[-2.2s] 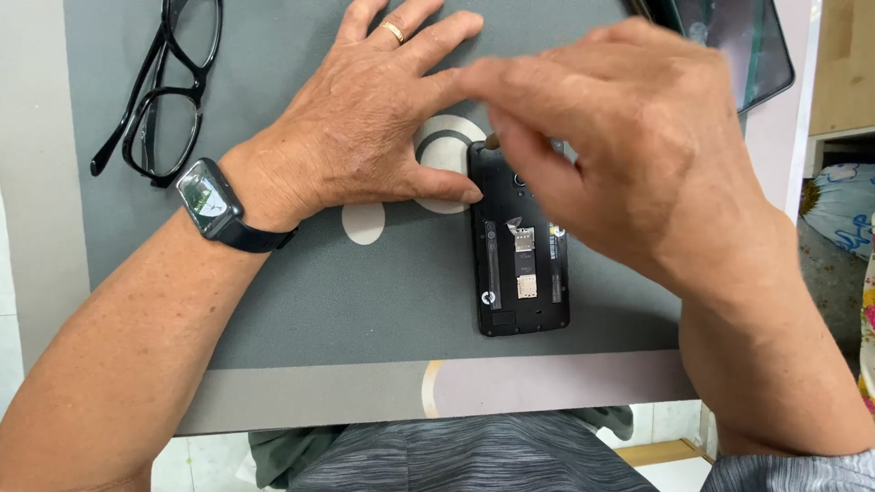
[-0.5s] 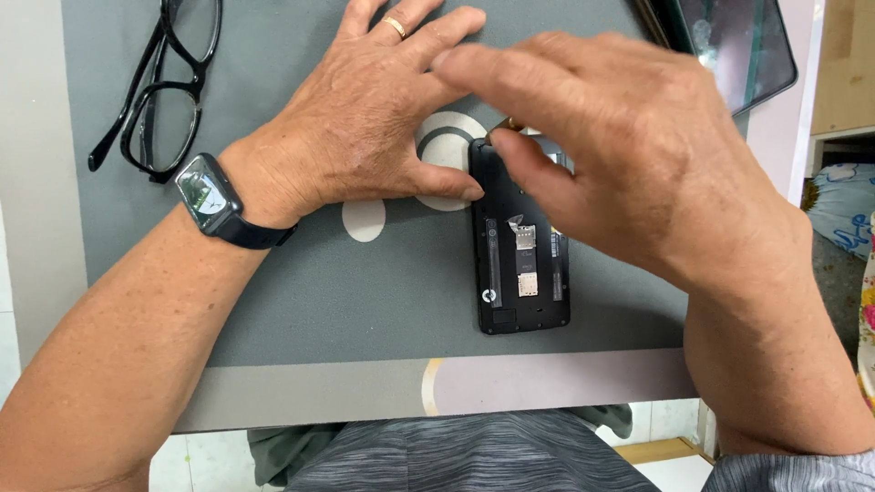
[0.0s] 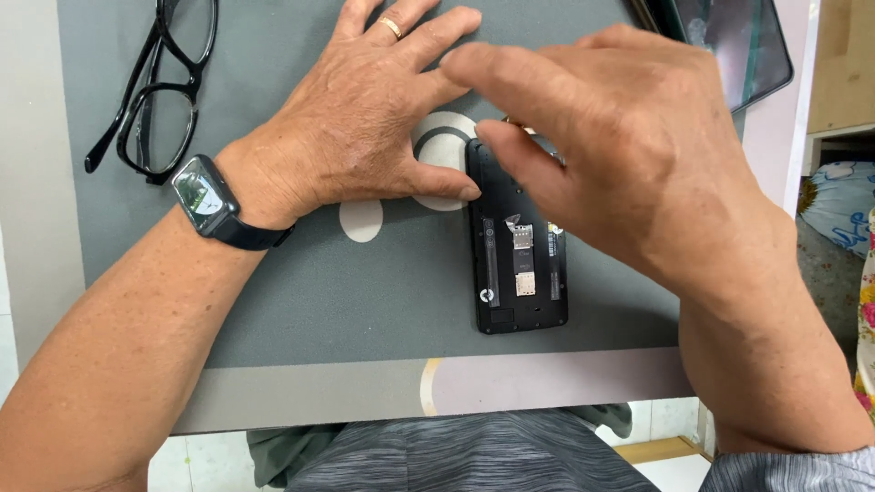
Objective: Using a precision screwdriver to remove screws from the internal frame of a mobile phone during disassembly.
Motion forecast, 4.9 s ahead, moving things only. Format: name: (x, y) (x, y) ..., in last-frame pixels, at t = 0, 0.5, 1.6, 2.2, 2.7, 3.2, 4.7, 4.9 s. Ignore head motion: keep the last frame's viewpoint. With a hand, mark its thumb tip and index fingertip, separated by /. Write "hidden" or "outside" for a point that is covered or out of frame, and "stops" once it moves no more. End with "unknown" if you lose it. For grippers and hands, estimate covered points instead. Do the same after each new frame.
gold precision screwdriver: (518, 124) (514, 122) (503, 127) (494, 129) (487, 130) (501, 127) (523, 116) (510, 121)
left hand: (469, 195)/(490, 56) (467, 195)/(492, 68) (467, 197)/(491, 71) (470, 194)/(494, 69) (470, 194)/(492, 72) (469, 192)/(485, 63) (469, 197)/(477, 82) (470, 194)/(494, 57)
right hand: (504, 109)/(465, 75) (503, 110)/(462, 50) (526, 120)/(445, 85) (500, 114)/(436, 93) (502, 116)/(433, 95) (512, 117)/(444, 61) (487, 93)/(467, 51) (518, 113)/(458, 84)

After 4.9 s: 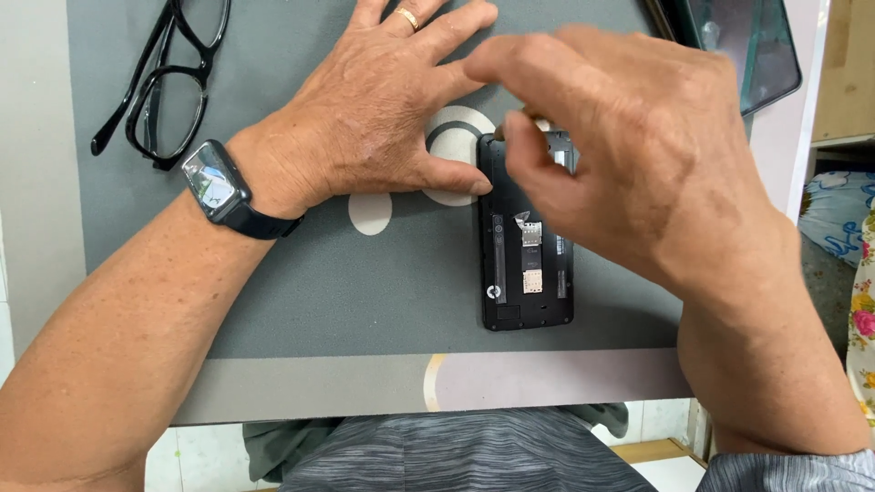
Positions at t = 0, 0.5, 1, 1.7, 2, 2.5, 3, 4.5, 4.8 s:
gold precision screwdriver: (530, 116) (537, 115) (503, 132) (538, 114) (507, 133) (501, 138) (535, 119) (539, 114) (509, 134)
left hand: (481, 190)/(511, 52) (493, 197)/(512, 88) (501, 199)/(509, 89) (490, 189)/(509, 91) (452, 74)/(454, 82) (456, 67)/(447, 82) (443, 60)/(439, 85) (480, 192)/(508, 75) (481, 194)/(510, 67)
right hand: (538, 109)/(480, 76) (499, 85)/(493, 59) (536, 89)/(483, 83) (533, 98)/(490, 72) (549, 105)/(479, 85) (538, 113)/(468, 96) (512, 119)/(478, 68) (533, 95)/(486, 49) (554, 83)/(493, 76)

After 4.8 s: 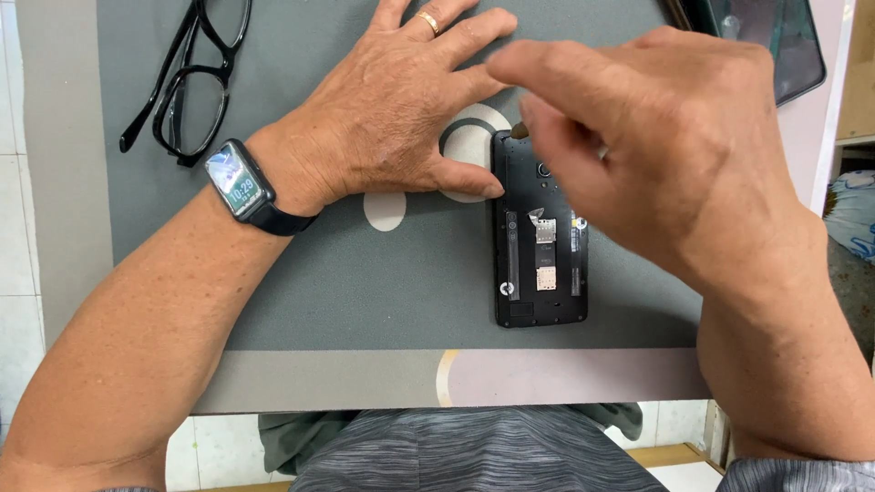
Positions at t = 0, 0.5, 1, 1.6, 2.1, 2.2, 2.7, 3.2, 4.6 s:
gold precision screwdriver: (522, 130) (518, 133) (521, 131) (580, 119) (559, 106) (560, 110) (547, 113) (560, 111) (563, 103)
left hand: (493, 192)/(524, 64) (498, 191)/(528, 54) (495, 189)/(525, 69) (487, 195)/(506, 83) stops
right hand: (568, 78)/(506, 72) (560, 127)/(459, 86) (552, 91)/(484, 83) (566, 109)/(592, 123) (551, 128)/outside (578, 117)/outside (551, 80)/(500, 39) (516, 103)/(515, 48) (565, 95)/(490, 38)

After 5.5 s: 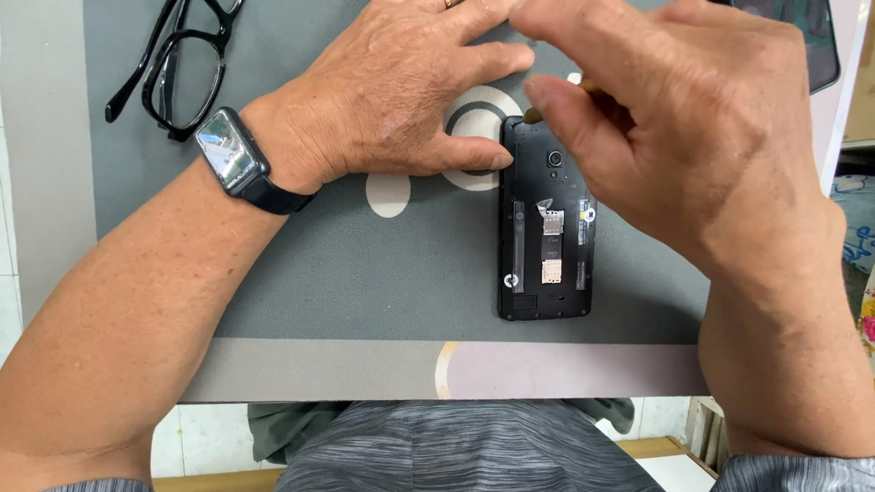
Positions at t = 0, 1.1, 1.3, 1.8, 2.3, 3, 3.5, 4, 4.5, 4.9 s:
gold precision screwdriver: (581, 87) (570, 91) (591, 132) hidden hidden hidden (585, 65) (670, 213) (647, 196) (632, 193)
left hand: (501, 160)/(517, 69) (502, 159)/(520, 60) (494, 168)/(529, 71) (532, 169)/(537, 71) (528, 162)/(506, 72) (486, 180)/(504, 90) (471, 175)/(493, 88) (484, 158)/(491, 88) (510, 154)/(496, 73) (512, 162)/(499, 71)
right hand: (553, 73)/(522, 14) (586, 89)/(498, 10) (562, 99)/(505, 17) (552, 53)/outside outside (548, 56)/outside (542, 50)/outside (635, 169)/(667, 130) (607, 151)/(625, 121) (594, 153)/(596, 123)

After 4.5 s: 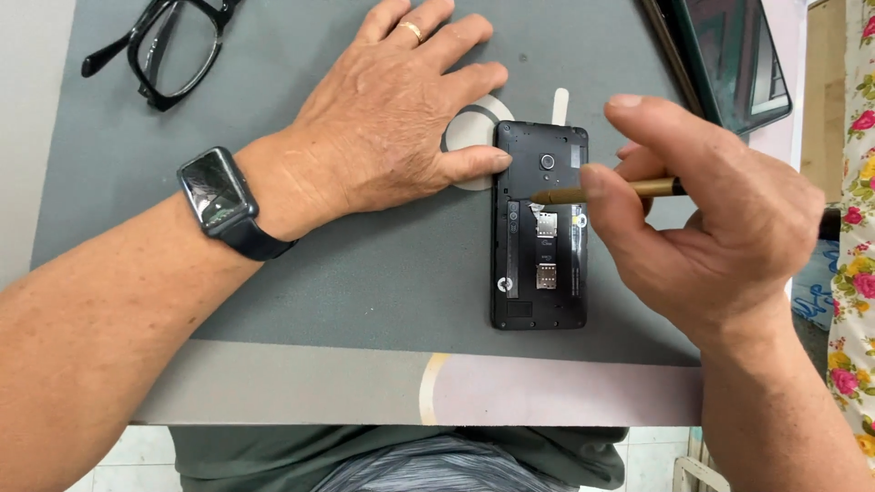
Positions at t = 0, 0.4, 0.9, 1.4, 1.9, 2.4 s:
gold precision screwdriver: (645, 189) (632, 183) (605, 174) (592, 164) (586, 168) (602, 162)
right hand: (603, 148)/(622, 110) (591, 147)/(595, 109) (584, 136)/(535, 123) (603, 161)/(548, 92) (530, 160)/(547, 86) (553, 126)/(556, 88)

